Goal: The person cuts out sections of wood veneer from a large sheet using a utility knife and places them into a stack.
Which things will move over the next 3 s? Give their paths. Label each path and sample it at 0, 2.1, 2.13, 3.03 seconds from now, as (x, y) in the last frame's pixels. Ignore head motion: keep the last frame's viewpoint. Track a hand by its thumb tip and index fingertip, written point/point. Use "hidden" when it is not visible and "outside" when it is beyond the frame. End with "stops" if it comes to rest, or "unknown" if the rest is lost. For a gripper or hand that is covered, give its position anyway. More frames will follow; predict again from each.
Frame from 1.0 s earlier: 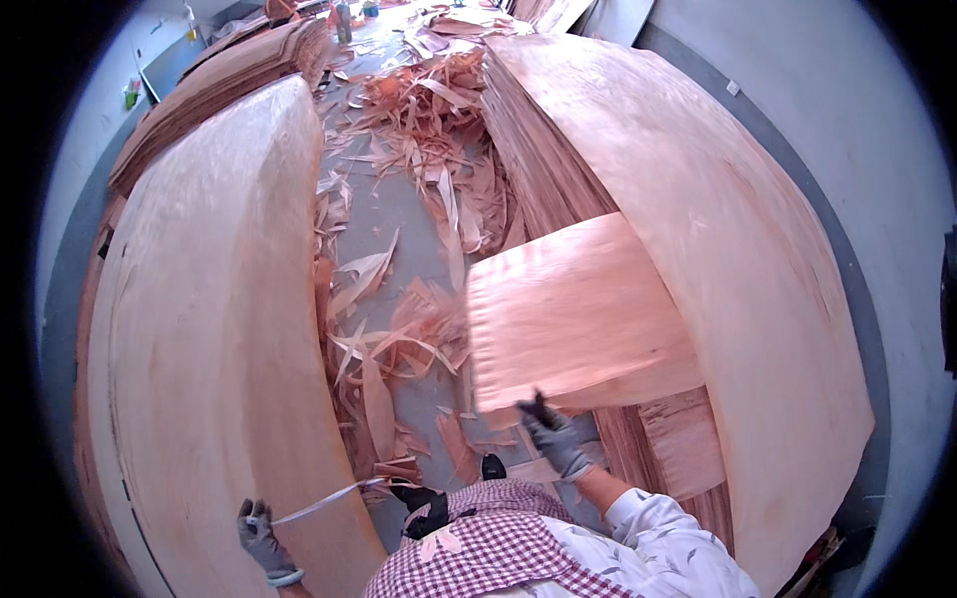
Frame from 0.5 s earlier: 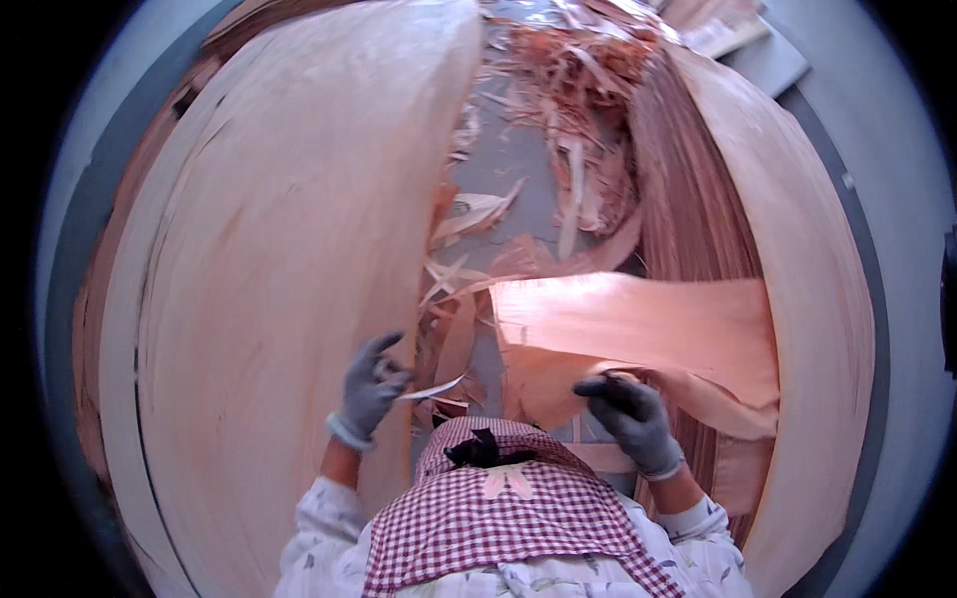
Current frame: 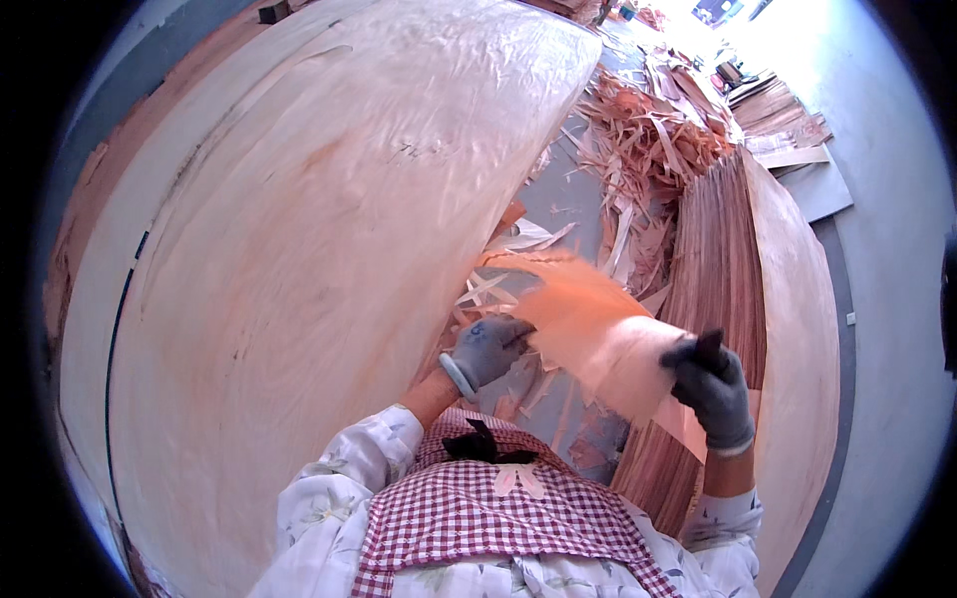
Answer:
pinkish rectangular veneer piece: (613, 344) (589, 157) (589, 157) hidden
thin white tape strip: hidden (655, 239) (654, 232) (673, 122)
dark utility knife: (706, 348) (655, 267) (654, 260) (682, 139)
left hand: (525, 349)/(532, 329) (662, 223)/(664, 213) (662, 217)/(665, 208) (671, 112)/(670, 108)
right hand: (688, 371)/(672, 358) (656, 272)/(645, 253) (655, 265)/(645, 248) (682, 137)/(675, 133)

